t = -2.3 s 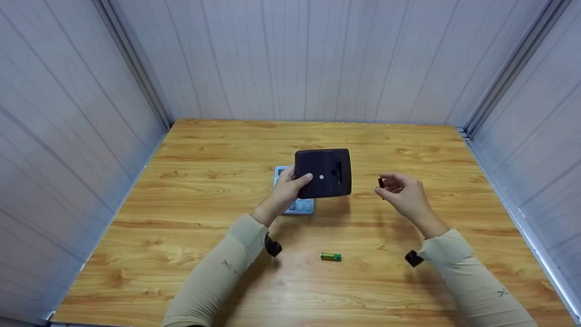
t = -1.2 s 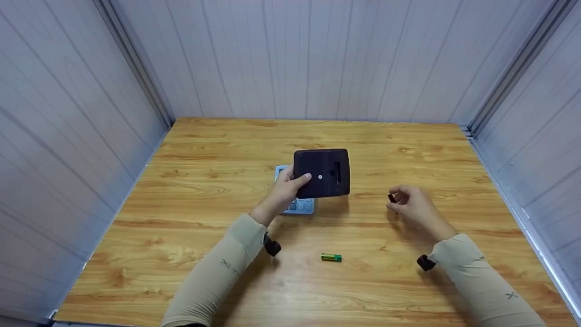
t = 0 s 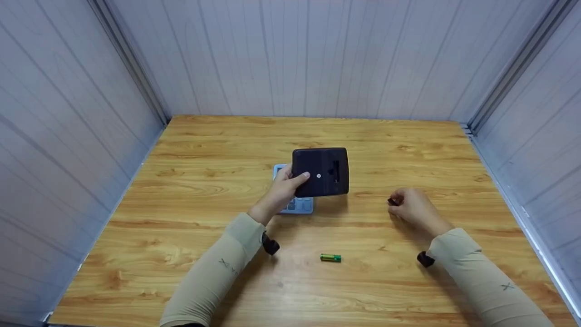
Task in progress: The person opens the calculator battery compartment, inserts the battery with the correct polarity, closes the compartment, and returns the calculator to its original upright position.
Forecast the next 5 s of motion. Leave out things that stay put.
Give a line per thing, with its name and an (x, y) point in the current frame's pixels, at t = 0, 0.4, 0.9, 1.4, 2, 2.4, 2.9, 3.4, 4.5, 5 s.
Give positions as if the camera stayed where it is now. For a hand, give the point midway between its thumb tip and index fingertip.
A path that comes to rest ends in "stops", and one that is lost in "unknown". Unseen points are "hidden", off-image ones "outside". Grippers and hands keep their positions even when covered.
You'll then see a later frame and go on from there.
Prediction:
right hand: (386, 203) (386, 203) (384, 200) (374, 201) (361, 206) (354, 210) (345, 216) (335, 224) (324, 251) (325, 258)

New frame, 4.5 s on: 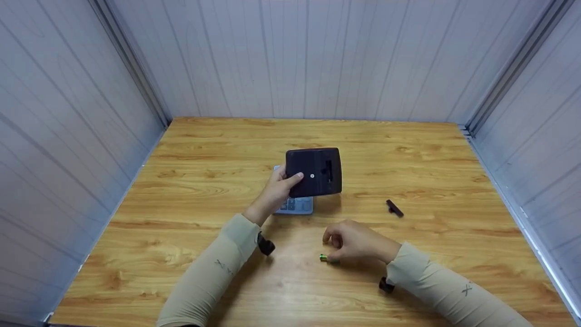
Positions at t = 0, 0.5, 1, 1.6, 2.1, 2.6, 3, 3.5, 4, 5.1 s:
black calculator: (314, 173) (314, 172) (315, 173) (315, 172) (316, 173) (317, 173) (319, 174) (321, 175) (323, 176) (326, 180)
green and yellow battery: (328, 258) (327, 258) (326, 254) (329, 223) (332, 208) (336, 194) (339, 184) (343, 176) (345, 175) (344, 180)
left hand: (300, 166) (300, 165) (301, 166) (302, 167) (302, 167) (304, 167) (306, 167) (308, 168) (311, 170) (313, 172)
right hand: (324, 251) (325, 258) (324, 255) (326, 226) (328, 209) (333, 196) (335, 186) (338, 178) (340, 175) (343, 168)

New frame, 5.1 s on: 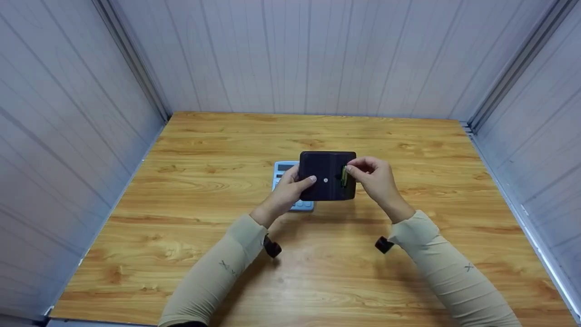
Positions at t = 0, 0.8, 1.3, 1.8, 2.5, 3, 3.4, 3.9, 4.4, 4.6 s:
right hand: (344, 164) (345, 165) (345, 166) (346, 165) (367, 167) (380, 172) (387, 184) (389, 194) (389, 200) (389, 200)

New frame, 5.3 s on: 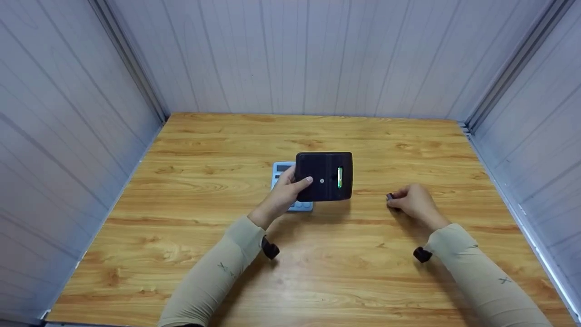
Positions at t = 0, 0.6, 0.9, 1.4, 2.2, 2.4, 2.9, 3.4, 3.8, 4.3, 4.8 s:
small black battery cover: (391, 199) (383, 194) (376, 190) (367, 185) (354, 182) (351, 181) (346, 180) stops
right hand: (386, 199) (377, 192) (370, 188) (363, 182) (350, 177) (348, 176) stops

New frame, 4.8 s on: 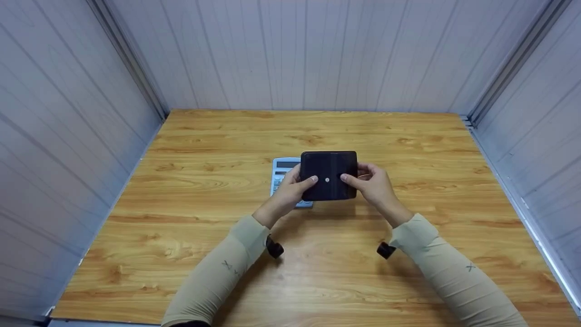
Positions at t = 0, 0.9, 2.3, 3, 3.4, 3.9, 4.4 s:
black calculator: (329, 176) (328, 172) (331, 164) (332, 168) (332, 169) (338, 165) (342, 167)
left hand: (316, 168) (318, 166) (323, 172) (326, 179) (325, 180) (324, 175) (316, 160)
right hand: (344, 169) (348, 164) (350, 156) (346, 167) (348, 167) (354, 163) (359, 164)

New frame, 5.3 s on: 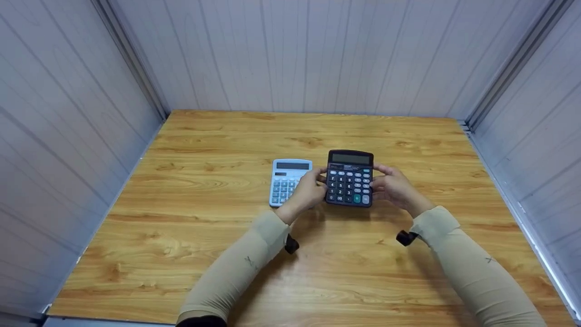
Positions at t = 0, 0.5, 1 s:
left hand: (324, 176) (326, 185) (328, 194)

